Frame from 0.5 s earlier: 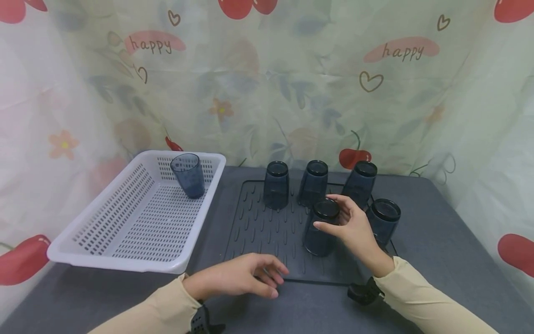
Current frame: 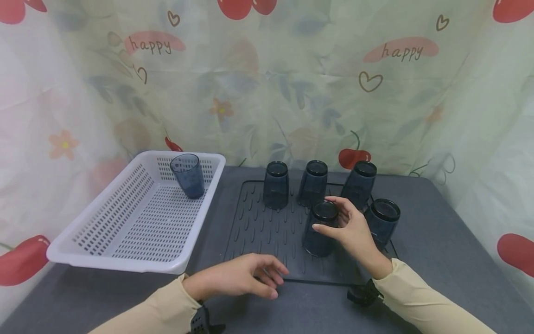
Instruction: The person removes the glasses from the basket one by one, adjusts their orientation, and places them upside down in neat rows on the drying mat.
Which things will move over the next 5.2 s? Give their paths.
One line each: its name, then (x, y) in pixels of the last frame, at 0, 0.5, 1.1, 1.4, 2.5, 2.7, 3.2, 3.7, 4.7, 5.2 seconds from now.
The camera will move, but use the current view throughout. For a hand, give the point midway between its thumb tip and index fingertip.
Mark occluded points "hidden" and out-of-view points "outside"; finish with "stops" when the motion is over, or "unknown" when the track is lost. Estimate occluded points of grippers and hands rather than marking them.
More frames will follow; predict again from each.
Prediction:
left hand: (282, 280) (283, 281) (283, 277) (280, 267) (219, 156) (208, 148) (189, 144) (183, 146) (185, 158) (184, 160)

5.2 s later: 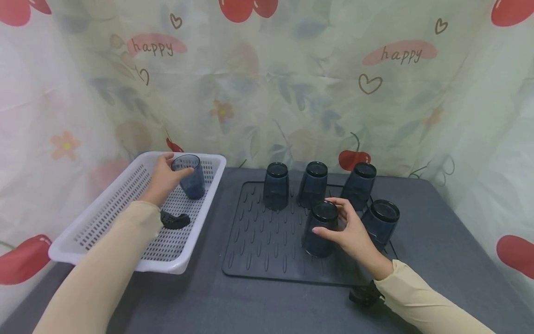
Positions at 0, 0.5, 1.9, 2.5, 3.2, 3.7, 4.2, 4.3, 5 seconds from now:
dark blue translucent glass: (189, 176) (189, 176) (191, 176) (190, 176) (184, 178) (172, 165) (174, 160) (177, 162) (207, 180)
left hand: (185, 161) (185, 164) (189, 166) (189, 166) (186, 164) (174, 151) (173, 146) (175, 148) (204, 168)
right hand: (318, 212) (318, 212) (318, 212) (318, 212) (319, 212) (317, 212) (323, 204) (325, 203) (335, 197)

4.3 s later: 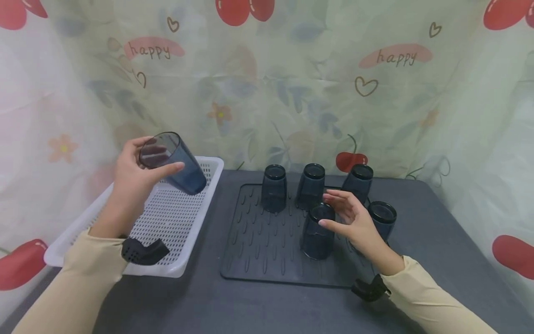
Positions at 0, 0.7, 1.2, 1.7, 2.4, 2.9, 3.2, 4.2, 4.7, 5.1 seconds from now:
dark blue translucent glass: (175, 164) (206, 183) (241, 204) (262, 212) (276, 221) (278, 222) (279, 223) (291, 230) (290, 239) (291, 244)
left hand: (173, 151) (201, 170) (230, 189) (248, 196) (263, 204) (265, 206) (266, 207) (273, 232) (281, 244) (265, 224)
right hand: (323, 205) (333, 198) (327, 207) (308, 223) (295, 228) (294, 230) (294, 231) (313, 219) (305, 220) (300, 222)

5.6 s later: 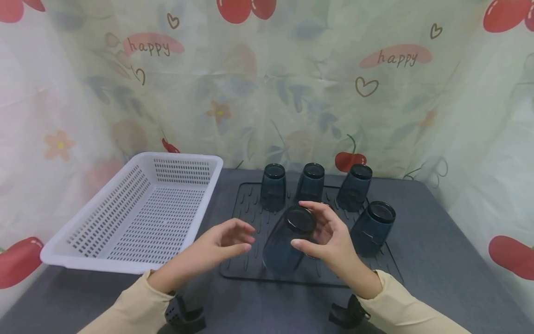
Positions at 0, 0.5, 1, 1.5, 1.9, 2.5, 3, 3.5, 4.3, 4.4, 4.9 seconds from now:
dark blue translucent glass: (289, 241) (286, 237) (280, 230) (274, 225) (271, 224) (267, 223) (266, 224) (266, 225) (266, 225) (266, 225) hidden
left hand: (253, 235) (254, 263) stops
right hand: (297, 219) (293, 216) (284, 210) (277, 206) (273, 205) (268, 203) (266, 204) (264, 206) stops

